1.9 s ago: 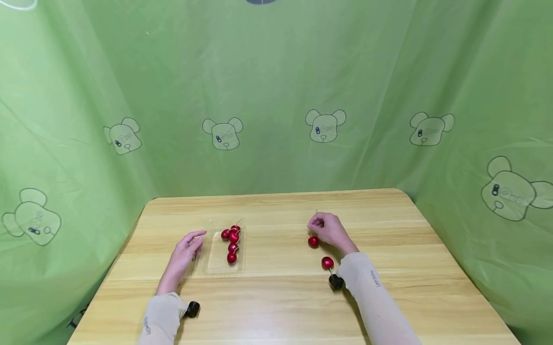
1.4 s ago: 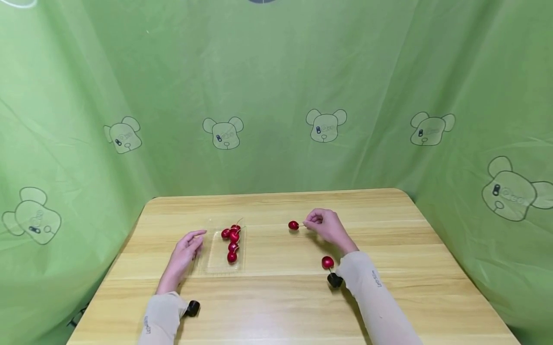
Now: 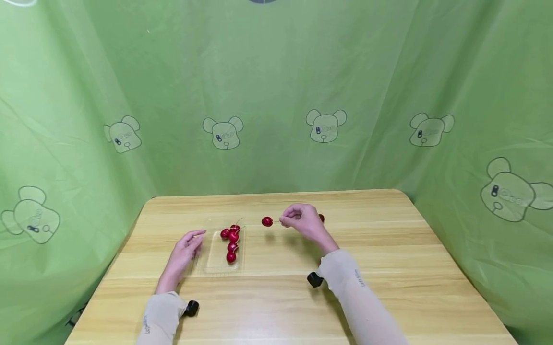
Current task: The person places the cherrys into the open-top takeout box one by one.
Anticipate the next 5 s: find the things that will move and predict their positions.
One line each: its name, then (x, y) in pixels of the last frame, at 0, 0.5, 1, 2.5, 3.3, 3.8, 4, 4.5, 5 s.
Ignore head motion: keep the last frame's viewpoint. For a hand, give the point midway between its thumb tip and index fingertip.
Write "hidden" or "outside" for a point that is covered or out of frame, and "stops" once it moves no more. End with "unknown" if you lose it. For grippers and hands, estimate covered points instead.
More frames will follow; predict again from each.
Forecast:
red cherry: (267, 221) (256, 223) (263, 229) (228, 234) (226, 239) (226, 241) stops
right hand: (294, 218) (286, 219) (279, 217) (249, 227) (243, 231) (244, 233) stops

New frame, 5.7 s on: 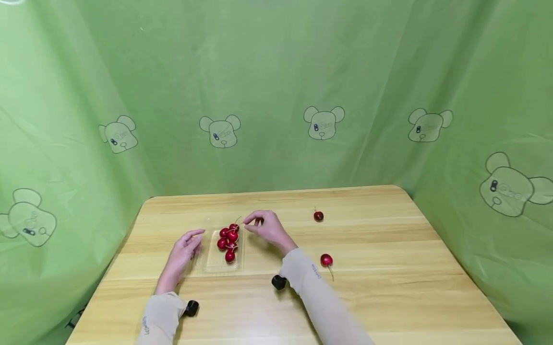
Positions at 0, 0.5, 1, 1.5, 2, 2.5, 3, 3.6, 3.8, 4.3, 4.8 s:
red cherry: (318, 216) (318, 216) (318, 216) (318, 216) (322, 219) (321, 216) (316, 213) (308, 209) (304, 208) (290, 209) (280, 211)
right hand: (259, 224) (296, 209) (323, 207) (337, 214) (338, 217) (338, 218) (334, 215) (327, 210) (324, 208) (309, 208) (301, 209)

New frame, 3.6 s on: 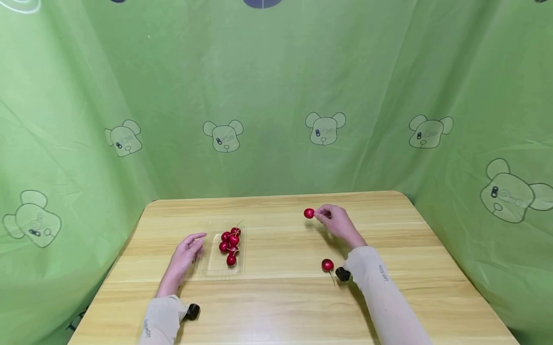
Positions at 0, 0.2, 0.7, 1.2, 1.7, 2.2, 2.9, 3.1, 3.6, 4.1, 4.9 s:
red cherry: (309, 213) (306, 212) (291, 212) (282, 214) (273, 218) (260, 224) (249, 232) (247, 234) (237, 240) (228, 245) (222, 252)
right hand: (328, 214) (325, 213) (311, 212) (302, 213) (293, 216) (281, 222) (270, 229) (267, 231) (258, 236) (249, 241) (241, 247)

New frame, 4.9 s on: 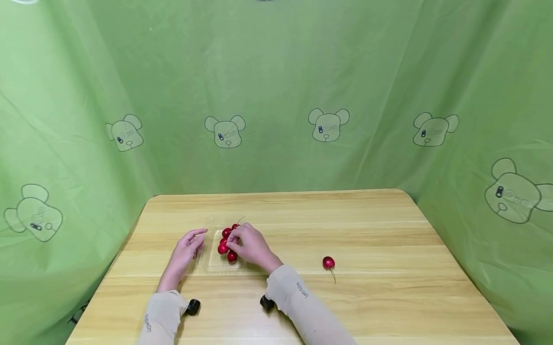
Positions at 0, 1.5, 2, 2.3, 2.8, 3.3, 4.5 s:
right hand: (242, 244) (244, 241) (264, 236) (284, 241) (326, 253) (345, 261) (346, 260)

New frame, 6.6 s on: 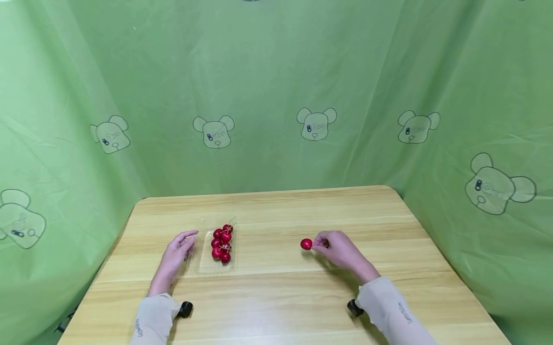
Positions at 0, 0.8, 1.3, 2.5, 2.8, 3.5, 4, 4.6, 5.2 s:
red cherry: (307, 244) (287, 240) (277, 238) (255, 237) (251, 237) (234, 240) (222, 246) (217, 253) (216, 257)
right hand: (326, 247) (307, 240) (298, 238) (277, 236) (272, 235) (255, 238) (244, 243) (237, 249) (236, 253)

